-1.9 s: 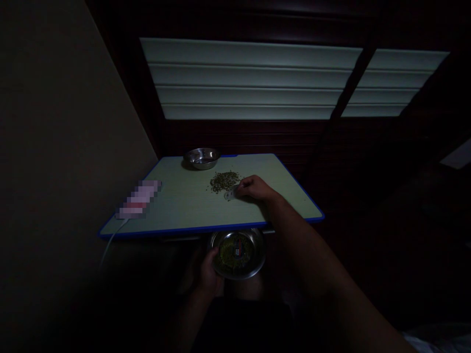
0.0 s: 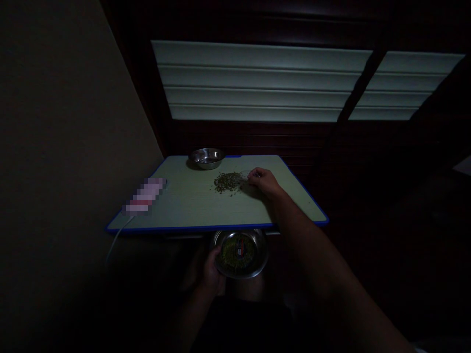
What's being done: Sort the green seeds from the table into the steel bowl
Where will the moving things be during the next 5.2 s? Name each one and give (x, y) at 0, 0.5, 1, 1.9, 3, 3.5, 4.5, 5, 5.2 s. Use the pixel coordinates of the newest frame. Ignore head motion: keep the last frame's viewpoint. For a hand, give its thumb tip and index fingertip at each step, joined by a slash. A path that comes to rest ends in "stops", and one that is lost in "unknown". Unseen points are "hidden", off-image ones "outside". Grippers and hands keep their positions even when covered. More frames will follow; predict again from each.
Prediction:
clear plastic scraper: (246, 176) (248, 182) (246, 186) (244, 188) (247, 184) (245, 186) stops
right hand: (248, 180)/(250, 178) (252, 184)/(253, 184) (251, 186)/(252, 185) stops

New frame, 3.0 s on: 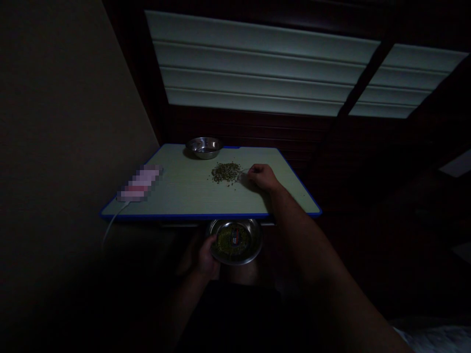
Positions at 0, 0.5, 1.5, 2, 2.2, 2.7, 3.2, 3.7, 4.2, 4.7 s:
clear plastic scraper: (245, 175) (243, 177) (242, 177) (241, 179) (241, 178) (240, 178) stops

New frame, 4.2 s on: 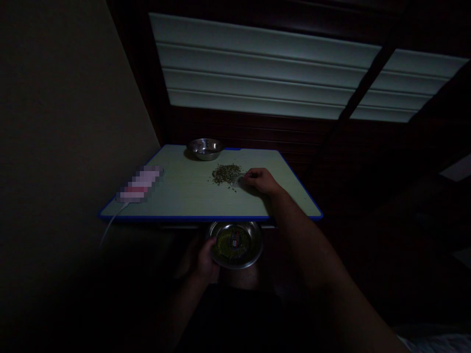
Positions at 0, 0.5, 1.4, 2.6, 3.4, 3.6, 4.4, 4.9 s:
clear plastic scraper: (240, 180) (238, 182) (234, 186) (226, 211) (238, 181) stops
right hand: (243, 181)/(246, 181) (243, 183)/(245, 183) (239, 189)/(243, 187) (238, 214)/(239, 213) (241, 179)/(240, 180) stops

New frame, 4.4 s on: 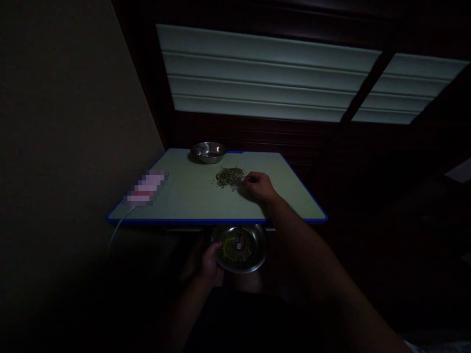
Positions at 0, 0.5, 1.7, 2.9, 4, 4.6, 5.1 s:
clear plastic scraper: (241, 183) (241, 184) (241, 185) (236, 187) (224, 196) (227, 210) (228, 212)
right hand: (244, 183)/(245, 184) (244, 184)/(244, 185) (245, 184)/(246, 186) (243, 186)/(244, 187) (232, 197)/(231, 193) (237, 212)/(237, 209) (237, 215)/(238, 212)

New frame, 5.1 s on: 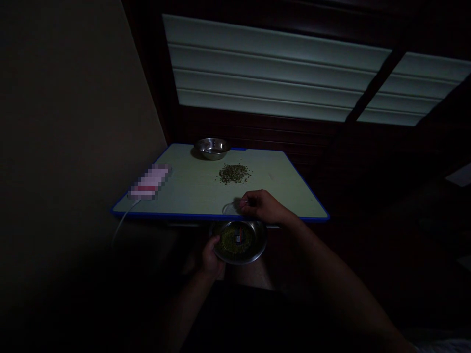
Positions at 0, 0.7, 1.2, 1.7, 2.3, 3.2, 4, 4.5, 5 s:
clear plastic scraper: (232, 209) (245, 191) (260, 177) (258, 177) (253, 181) (248, 184) (235, 183) (231, 186) (217, 183)
right hand: (241, 212)/(241, 209) (254, 190)/(255, 190) (267, 181)/(266, 178) (265, 181)/(264, 179) (261, 188)/(259, 186) (251, 188)/(252, 189) (243, 190)/(244, 188) (236, 194)/(239, 194) (221, 196)/(224, 195)

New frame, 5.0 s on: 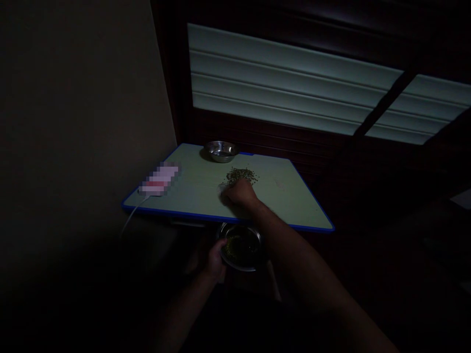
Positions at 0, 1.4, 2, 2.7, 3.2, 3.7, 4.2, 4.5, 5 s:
steel bowl with green seeds: (243, 246) (242, 245) (231, 245) (245, 247) stops
clear plastic scraper: (224, 185) hidden hidden (252, 170) (254, 174) (258, 176) (256, 178) (259, 177) (259, 182)
right hand: (227, 199)/(230, 197) (220, 199)/(221, 201) unknown

